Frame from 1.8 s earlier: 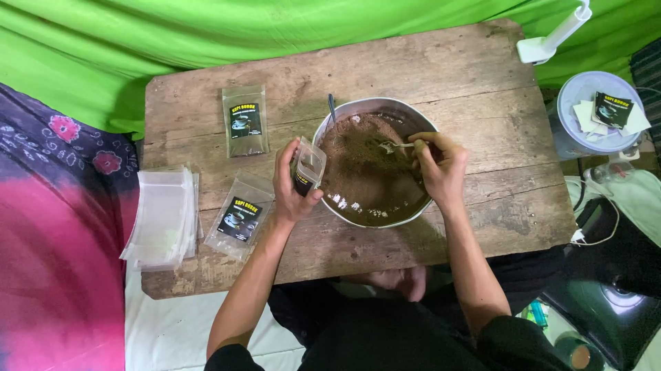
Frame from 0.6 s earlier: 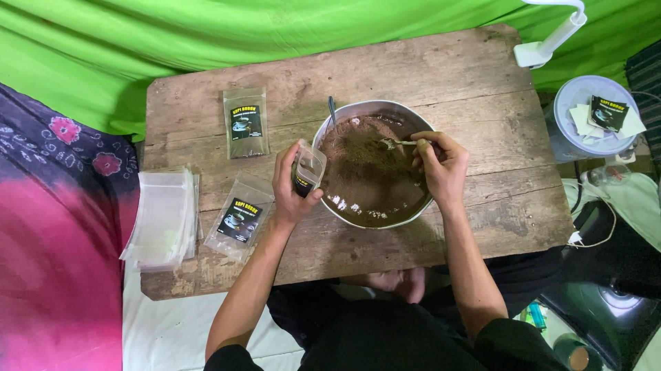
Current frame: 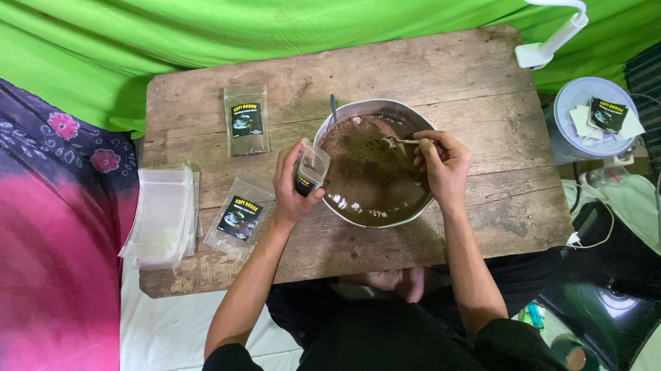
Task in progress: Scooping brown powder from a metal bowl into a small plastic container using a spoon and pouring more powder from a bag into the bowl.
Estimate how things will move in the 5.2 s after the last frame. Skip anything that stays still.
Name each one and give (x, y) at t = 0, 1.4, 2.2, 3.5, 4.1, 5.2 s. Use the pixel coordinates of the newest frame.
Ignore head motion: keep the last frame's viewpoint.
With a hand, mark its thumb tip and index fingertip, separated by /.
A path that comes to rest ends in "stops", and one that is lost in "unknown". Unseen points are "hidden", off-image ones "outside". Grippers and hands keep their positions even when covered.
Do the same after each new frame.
small clear plastic spoon: (407, 142) (406, 143) (379, 145) (404, 161) (404, 156) (415, 150)
right hand: (425, 140)/(418, 136) (424, 140)/(417, 136) (410, 140)/(401, 135) (408, 163)/(402, 157) (412, 154)/(405, 150) (433, 147)/(424, 144)

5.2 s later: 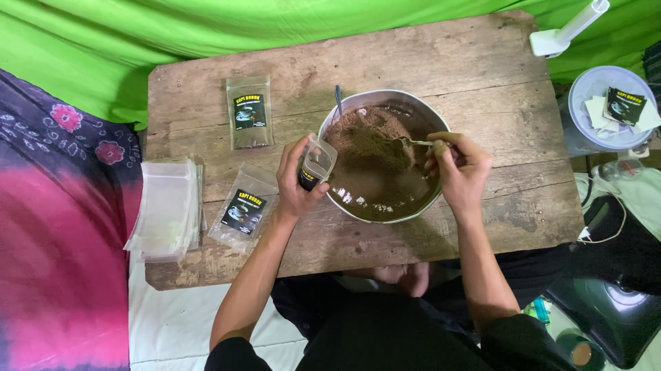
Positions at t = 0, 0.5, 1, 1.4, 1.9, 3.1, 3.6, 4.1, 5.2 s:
small clear plastic spoon: (421, 143) (394, 144) (359, 151) (334, 154) (408, 139) (421, 152) (390, 142) (403, 132) (415, 148)
right hand: (440, 140)/(431, 137) (427, 137)/(417, 133) (384, 147)/(374, 144) (359, 162)/(350, 159) (431, 144)/(425, 138) (440, 150)/(434, 147) (422, 142)/(413, 138) (430, 137)/(421, 130) (441, 143)/(433, 141)

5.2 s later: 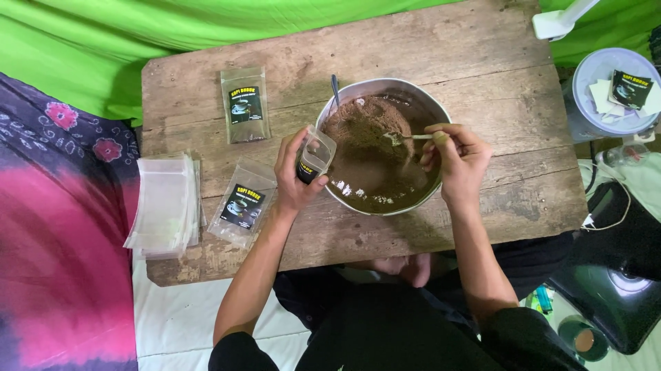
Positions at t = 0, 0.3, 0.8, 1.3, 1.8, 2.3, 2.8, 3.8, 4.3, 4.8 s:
clear plastic pouch with black label: (315, 157) (314, 156) (313, 156) (315, 157) (314, 158) (312, 156) (313, 157) (301, 153) stops
small clear plastic spoon: (412, 137) (373, 135) (399, 132) (409, 134) (409, 133) (379, 136) (334, 147) (403, 123) stops
left hand: (330, 176)/(309, 127) (331, 177)/(310, 127) (329, 176)/(308, 126) (330, 176)/(309, 127) (329, 176)/(308, 127) (330, 176)/(308, 126) (329, 175)/(307, 127) (323, 175)/(289, 121) stops
right hand: (438, 132)/(430, 130) (403, 138)/(393, 136) (427, 131)/(418, 128) (423, 132)/(415, 129) (441, 128)/(431, 125) (414, 128)/(404, 124) (357, 157)/(345, 155) (424, 123)/(416, 119) stops

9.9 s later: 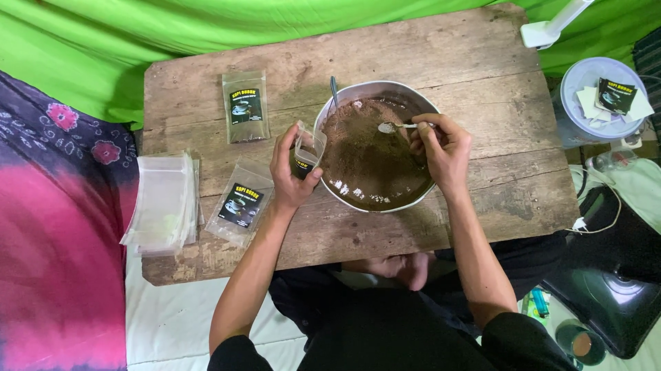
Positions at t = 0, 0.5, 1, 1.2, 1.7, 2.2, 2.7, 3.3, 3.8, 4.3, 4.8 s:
small clear plastic spoon: (402, 127) (402, 129) (403, 129) (403, 129) (397, 133) (404, 127) (406, 126) (352, 127) (410, 140) (420, 149) (405, 148)
right hand: (424, 123)/(416, 119) (420, 123)/(413, 122) (421, 124)/(413, 121) (422, 124)/(415, 122) (411, 130)/(404, 125) (422, 124)/(416, 120) (428, 121)/(422, 117) (374, 135)/(363, 131) (434, 141)/(427, 132) (438, 146)/(433, 139) (408, 149)/(403, 144)

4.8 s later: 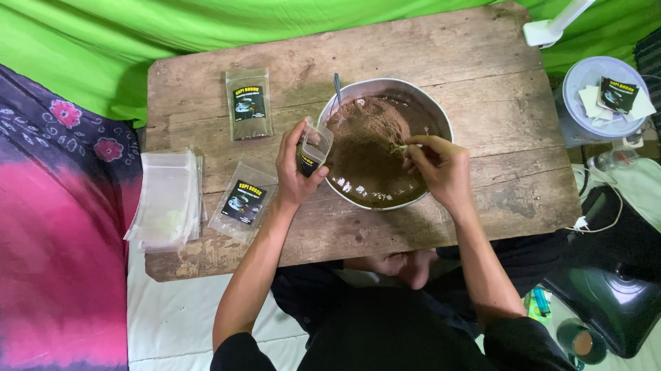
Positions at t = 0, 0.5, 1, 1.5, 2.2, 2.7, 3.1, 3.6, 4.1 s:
small clear plastic spoon: (407, 146) (418, 139) (422, 137) (421, 135) (338, 135) (406, 126) (400, 135) (410, 127) (417, 123)
right hand: (410, 147)/(405, 142) (435, 137)/(430, 131) (449, 133)/(442, 127) (449, 130)/(442, 125) (353, 150)/(349, 142) (421, 121)/(414, 117) (405, 131)/(399, 127) (434, 120)/(428, 118) (444, 117)/(437, 115)

